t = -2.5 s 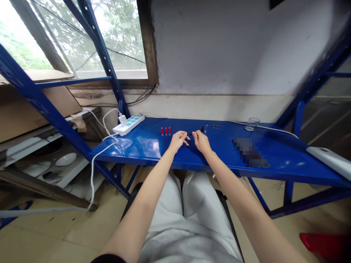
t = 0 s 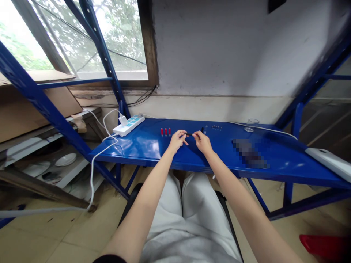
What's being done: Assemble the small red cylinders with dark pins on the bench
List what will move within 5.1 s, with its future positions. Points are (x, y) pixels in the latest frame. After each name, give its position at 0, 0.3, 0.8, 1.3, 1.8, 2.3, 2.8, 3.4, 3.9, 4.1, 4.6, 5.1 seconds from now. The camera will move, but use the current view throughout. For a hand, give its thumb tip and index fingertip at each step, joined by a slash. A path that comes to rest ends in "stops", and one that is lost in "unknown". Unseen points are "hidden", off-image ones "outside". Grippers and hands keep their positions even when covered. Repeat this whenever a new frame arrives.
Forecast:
small black cylinder: (188, 135) (188, 136) (187, 136) (187, 136) (187, 135) (185, 135) (180, 133) (182, 135) (187, 136) (187, 137) (189, 137) (202, 133)
left hand: (187, 135)/(186, 132) (186, 134)/(186, 134) (186, 133)/(185, 140) (186, 133)/(185, 134) (185, 133)/(186, 133) (182, 132)/(184, 134) (177, 131)/(179, 133) (179, 131)/(179, 133) (188, 133)/(186, 137) (187, 133)/(187, 136) (187, 135)/(188, 136) (186, 136)/(187, 138)
right hand: (194, 135)/(192, 135) (194, 134)/(192, 136) (193, 134)/(192, 138) (191, 137)/(192, 133) (194, 134)/(193, 138) (191, 136)/(190, 138) (194, 135)/(192, 136) (191, 138)/(191, 139) (190, 138)/(190, 140) (188, 140)/(188, 142) (190, 140)/(192, 141) (202, 136)/(204, 136)

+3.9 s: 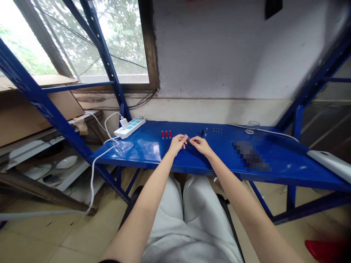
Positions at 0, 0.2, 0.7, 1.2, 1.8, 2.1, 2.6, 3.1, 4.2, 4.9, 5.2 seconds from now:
small red cylinder: (170, 134) (170, 134) (170, 134) (170, 134) (170, 134) (170, 134) (170, 134) (170, 134) hidden (179, 136) (184, 135)
small black cylinder: (188, 139) (188, 139) (190, 140) (202, 135) stops
small clear tube: (190, 140) hidden hidden hidden hidden (206, 136) (205, 136) (206, 136) hidden hidden hidden
left hand: (188, 136)/(187, 139) (188, 136)/(187, 138) (187, 137)/(188, 138) (186, 138)/(188, 140) (187, 139)/(188, 141) (186, 139)/(188, 141) (186, 139)/(188, 141) (186, 140)/(188, 142) (172, 133)/(170, 129) (177, 134)/(179, 135) (181, 135)/(183, 134)
right hand: (190, 141)/(190, 142) (188, 143)/(188, 144) (190, 142)/(192, 143) (203, 138)/(204, 139) (202, 137)/(204, 138) (206, 138)/(206, 138) (205, 138)/(206, 139) (206, 139)/(207, 139) (200, 139)/(198, 140) (200, 139)/(198, 140) (197, 139)/(195, 139)

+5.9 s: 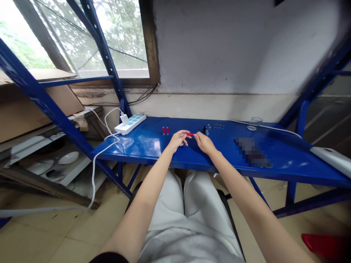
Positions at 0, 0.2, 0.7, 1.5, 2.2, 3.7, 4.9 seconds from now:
small red cylinder: (189, 134) (190, 135) (189, 135) (191, 136) (191, 138) (205, 133) (206, 134)
right hand: (195, 135)/(195, 140) (195, 135)/(194, 139) (194, 137)/(192, 134) (193, 138)/(191, 137) (191, 140)/(191, 141) (205, 136)/(206, 137) (209, 136)/(210, 138)

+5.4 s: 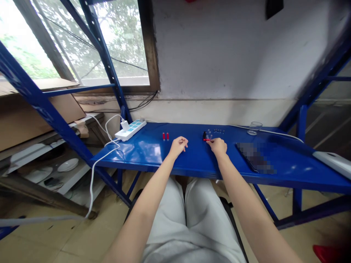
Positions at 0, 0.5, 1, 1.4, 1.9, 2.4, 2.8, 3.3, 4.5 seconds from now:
small red cylinder: (167, 136) (167, 136) (167, 136) (172, 135) (177, 134) (184, 134) (189, 141) (187, 140) (184, 138)
left hand: (188, 141)/(187, 143) (165, 142)/(165, 133) (169, 139)/(164, 131) (169, 137)/(169, 137) (175, 142)/(177, 140) (180, 133)/(181, 133) (187, 141)/(187, 140) (185, 138)/(184, 138) (185, 138)/(184, 137)
right hand: (207, 142)/(209, 143) (208, 140)/(213, 143) (202, 140)/(204, 144) (200, 141)/(202, 146) (200, 142)/(203, 146) (196, 142)/(196, 142) (194, 142)/(193, 143) (195, 141)/(194, 142) (194, 143)/(192, 141)

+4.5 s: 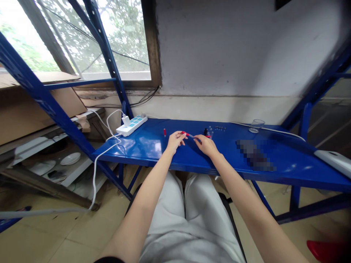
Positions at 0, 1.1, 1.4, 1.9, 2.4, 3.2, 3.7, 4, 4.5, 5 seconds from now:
small red cylinder: (185, 134) (207, 137) stops
small red cylinder: (165, 132) (165, 132) (165, 132) (165, 132) (165, 132) (182, 131) (184, 136) (182, 136) (177, 131) (202, 138)
left hand: (187, 133)/(185, 133) (207, 140)/(206, 140) (206, 140)/(205, 141) (202, 138)/(200, 137) (170, 123)/(169, 120) (179, 127)/(183, 130) (182, 131)/(185, 135) (180, 130)/(183, 134) (181, 131)/(181, 132) (205, 142)/(202, 142)
right hand: (195, 139)/(193, 137) (211, 140)/(212, 142) (211, 140)/(211, 142) (210, 141)/(212, 141) (203, 132)/(203, 131) (187, 136)/(187, 135) (188, 137)/(187, 140) (187, 138)/(186, 135) (189, 138)/(188, 138) (213, 143)/(213, 143)

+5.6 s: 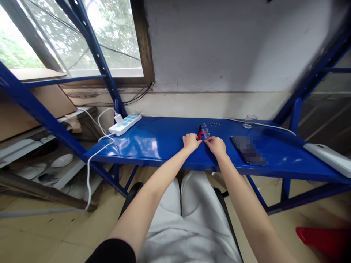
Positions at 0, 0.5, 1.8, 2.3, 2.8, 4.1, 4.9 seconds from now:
small red cylinder: (200, 137) (200, 135) (173, 132) (174, 132) (176, 131) (175, 132) (161, 130)
left hand: (202, 141)/(198, 141) (200, 141)/(202, 135) (170, 132)/(170, 131) (170, 132)/(170, 131) (174, 134)/(177, 127) (174, 130)/(175, 130) (160, 129)/(162, 128)
right hand: (205, 140)/(207, 141) (205, 140)/(207, 141) (181, 137)/(181, 137) (181, 138)/(182, 136) (181, 137)/(182, 136) (178, 137)/(179, 136) (179, 137)/(179, 138)

